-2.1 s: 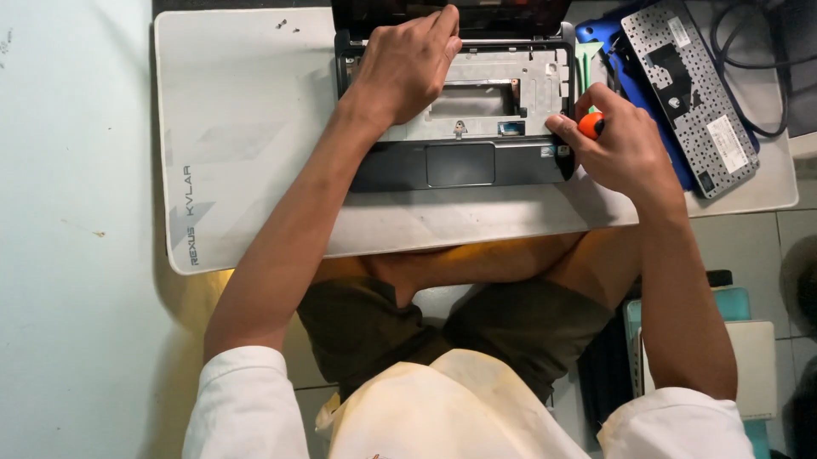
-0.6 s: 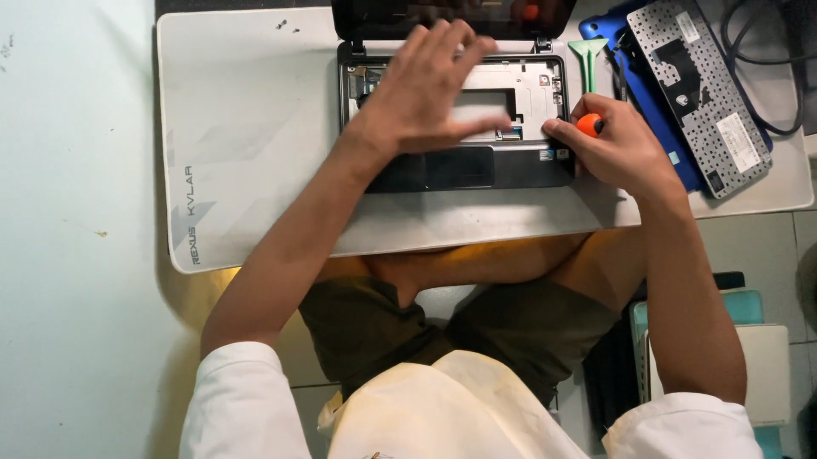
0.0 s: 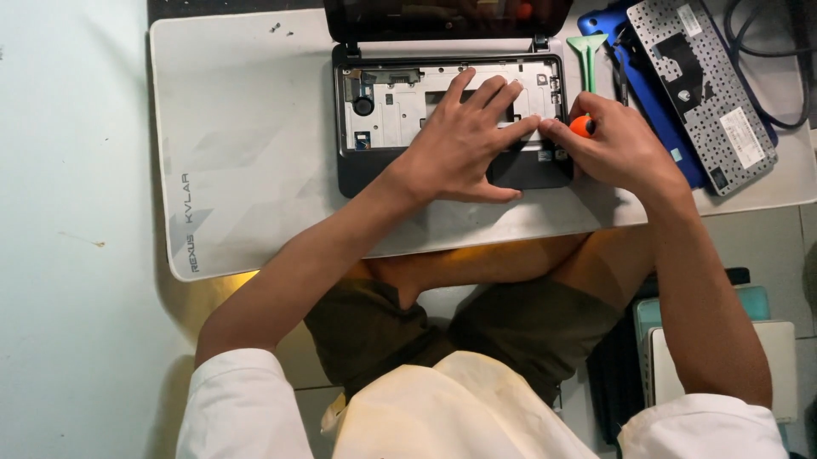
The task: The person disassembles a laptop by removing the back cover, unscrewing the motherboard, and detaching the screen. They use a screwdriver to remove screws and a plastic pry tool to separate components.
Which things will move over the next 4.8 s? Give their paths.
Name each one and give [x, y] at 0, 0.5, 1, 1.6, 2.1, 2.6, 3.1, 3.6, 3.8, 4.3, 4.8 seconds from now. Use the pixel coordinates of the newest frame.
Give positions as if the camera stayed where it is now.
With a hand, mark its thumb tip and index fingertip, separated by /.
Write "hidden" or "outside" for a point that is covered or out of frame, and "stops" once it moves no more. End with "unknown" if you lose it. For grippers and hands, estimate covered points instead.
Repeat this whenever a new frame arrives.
black laptop: [447, 74] [448, 68] [448, 61] [456, 60] [440, 55] [436, 51] [436, 84] [444, 77] [445, 82] [431, 89] [447, 77]
laptop palmrest cover with touchpad: [452, 125] [448, 124] [450, 119] [456, 118] [436, 108] [437, 100] hidden hidden hidden hidden hidden
orange and black screwdriver: [582, 126] [587, 126] [587, 122] [616, 52] [597, 14] [591, 10] [621, 4] outside [665, 45] [652, 104] [658, 25]
left hand: [520, 196]/[538, 117] outside outside outside unknown
right hand: [540, 124]/[574, 139] [541, 127]/[573, 145] [544, 128]/[573, 116] [576, 30]/[598, 10] outside/[555, 4] outside/[565, 10] [522, 58]/[529, 66] [635, 13]/outside [688, 14]/outside [696, 101]/[679, 126] [650, 44]/[671, 26]

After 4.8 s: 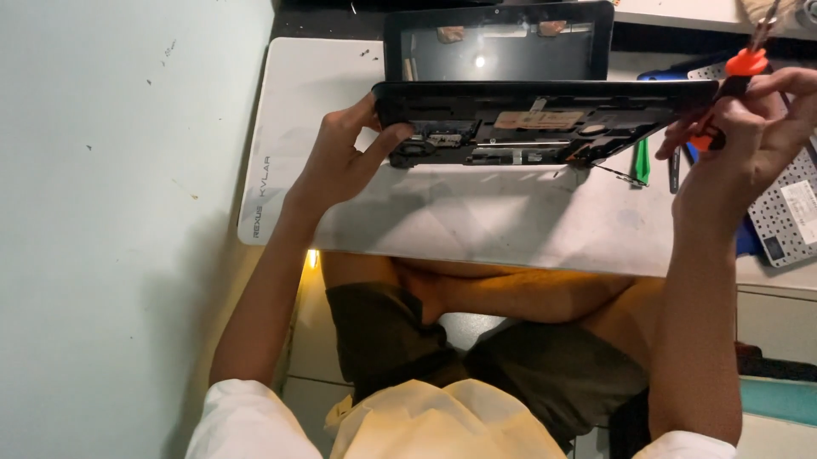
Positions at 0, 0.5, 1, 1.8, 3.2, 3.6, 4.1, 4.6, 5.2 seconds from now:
black laptop: [523, 107] [523, 108] [525, 107] [528, 100] [520, 109] [518, 113] [520, 116] [532, 117] [514, 128]
orange and black screwdriver: [734, 87] [680, 113] [679, 115] [612, 172] hidden hidden hidden hidden [676, 76]
left hand: [405, 129]/[405, 109] [398, 95]/[401, 98] [400, 95]/[396, 105] [410, 110]/[409, 99] [399, 128]/[378, 75] [398, 137]/[376, 85] [396, 136]/[378, 87] [410, 137]/[386, 81] [403, 181]/[413, 173]
right hand: [724, 103]/[747, 89] [648, 122]/[660, 129] [650, 126]/[660, 130] [604, 180]/[612, 147] [671, 99]/[673, 106] [635, 110]/[644, 122] [631, 123]/[630, 130] [592, 118]/[597, 110] [632, 57]/[653, 52]

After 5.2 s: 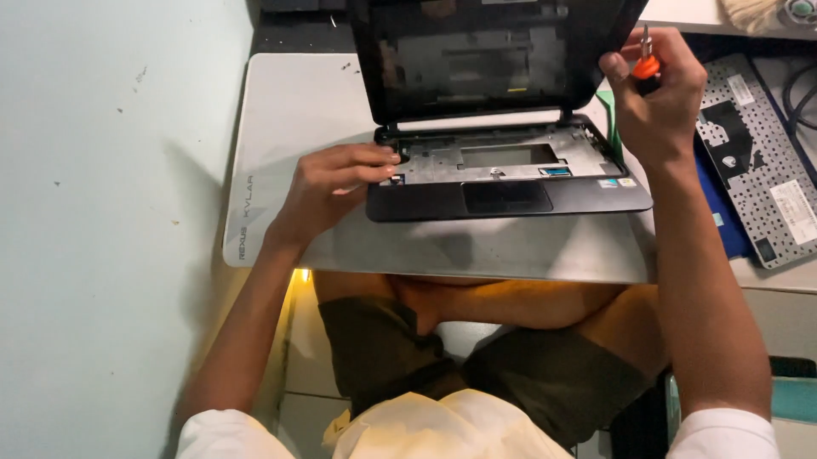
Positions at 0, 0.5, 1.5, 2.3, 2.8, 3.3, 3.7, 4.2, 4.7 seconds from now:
black laptop: [492, 128] [481, 119] [472, 128] [459, 126] [478, 112] [467, 114] [488, 122] [495, 111] [493, 118]
laptop palmrest cover with touchpad: [504, 170] [483, 171] [476, 175] [470, 179] [494, 165] [482, 178] [489, 179] [496, 174] [493, 180]
orange and black screwdriver: [647, 70] [639, 96] [649, 78] hidden hidden [624, 77] stops
left hand: [384, 184]/[393, 176] [388, 186]/[413, 177] [574, 211]/[576, 136] [548, 156]/[539, 115] [571, 107]/[549, 90] [546, 167]/[541, 105] [473, 264]/[522, 144] [475, 260]/[523, 137] [468, 255]/[518, 149]
right hand: [604, 53]/[624, 47] [610, 84]/[603, 84] [625, 55]/[637, 96] unknown

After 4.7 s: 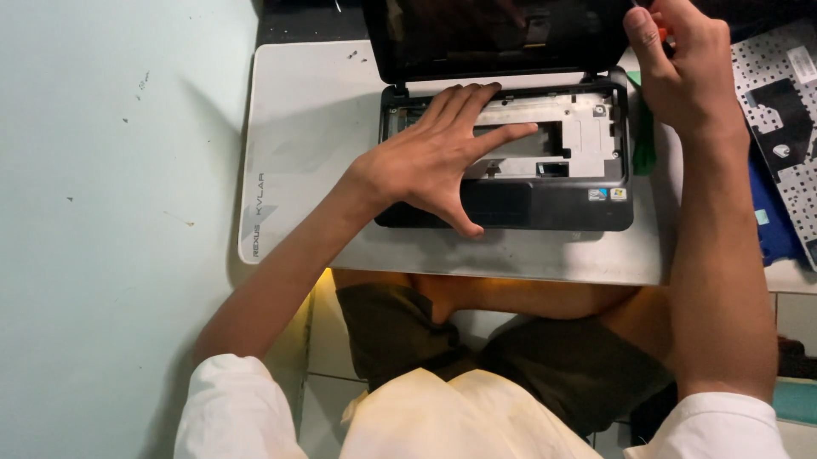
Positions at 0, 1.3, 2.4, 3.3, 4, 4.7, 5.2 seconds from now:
black laptop: [504, 92] [484, 105] [484, 105] [452, 74] [348, 96] [375, 84] [400, 81]
laptop palmrest cover with touchpad: [504, 161] [488, 170] [488, 170] [469, 148] [415, 121] [447, 92] [451, 88]
orange and black screwdriver: [660, 31] hidden [639, 75] [609, 49] stops
black curved tweezers: hidden hidden hidden [663, 97] [534, 79] [452, 148] [451, 167]
left hand: [479, 240]/[534, 125] [382, 186]/[381, 168] [433, 238]/[391, 149] [374, 19]/[367, 17] [278, 108]/[257, 93] [392, 189]/[393, 163] [451, 198]/[456, 113]

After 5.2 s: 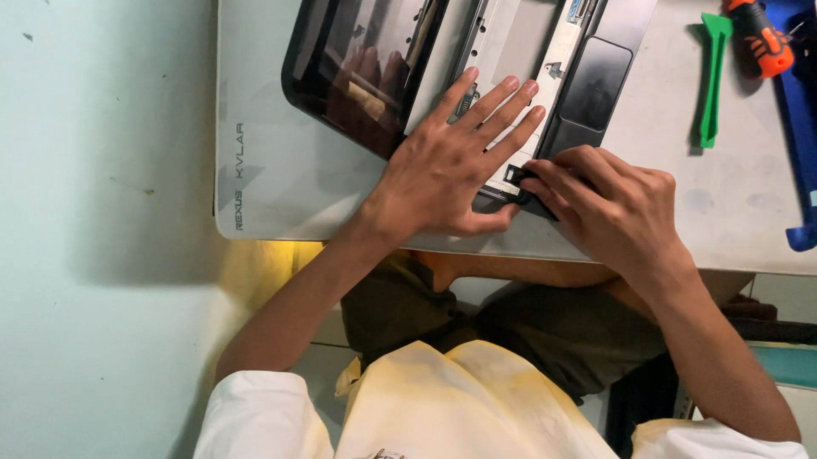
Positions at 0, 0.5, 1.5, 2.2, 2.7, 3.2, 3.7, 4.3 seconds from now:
black laptop: [472, 57] [474, 44] [480, 48] [482, 40] [443, 65] [471, 64] [491, 88] [528, 94]
laptop palmrest cover with touchpad: [543, 74] [552, 60] [556, 62] [560, 59] [519, 80] [538, 94] [674, 69] outside
black curved tweezers: [531, 176] [531, 167] [534, 164] [673, 129] [650, 32] [655, 48] outside outside
left hand: [520, 210]/[546, 108] [528, 197]/[552, 98] [532, 202]/[556, 99] [531, 192]/[557, 103] [425, 193]/[401, 169] [489, 163]/[470, 88] [570, 245]/[587, 175] [603, 236]/[623, 159]
right hand: [526, 182]/[534, 167] [532, 166]/[537, 166] [538, 165]/[542, 174] [638, 106]/[644, 84] [601, 2]/outside [594, 45]/outside outside outside

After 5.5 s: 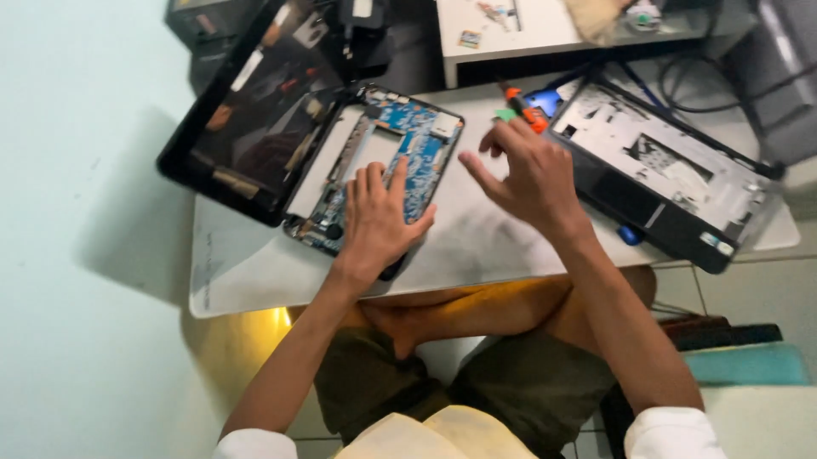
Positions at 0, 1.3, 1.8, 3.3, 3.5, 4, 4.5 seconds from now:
black laptop: [338, 147] [365, 138] [368, 151] [386, 132] [385, 133] [365, 95] [371, 96]
black curved tweezers: [508, 134] [498, 91] [517, 76] [499, 126] [500, 124] [501, 140] [496, 145]
left hand: [433, 208]/[403, 158] [386, 228]/[394, 193] [448, 158]/[460, 122] [361, 43]/[330, 33] [359, 48]/[334, 40] [353, 61]/[336, 44] [356, 85]/[316, 67]
right hand: [465, 159]/[488, 154] [484, 96]/[475, 87] [498, 76]/[497, 81] [480, 126]/[477, 119] [478, 127]/[475, 119] [484, 135]/[471, 130] [510, 122]/[512, 129]

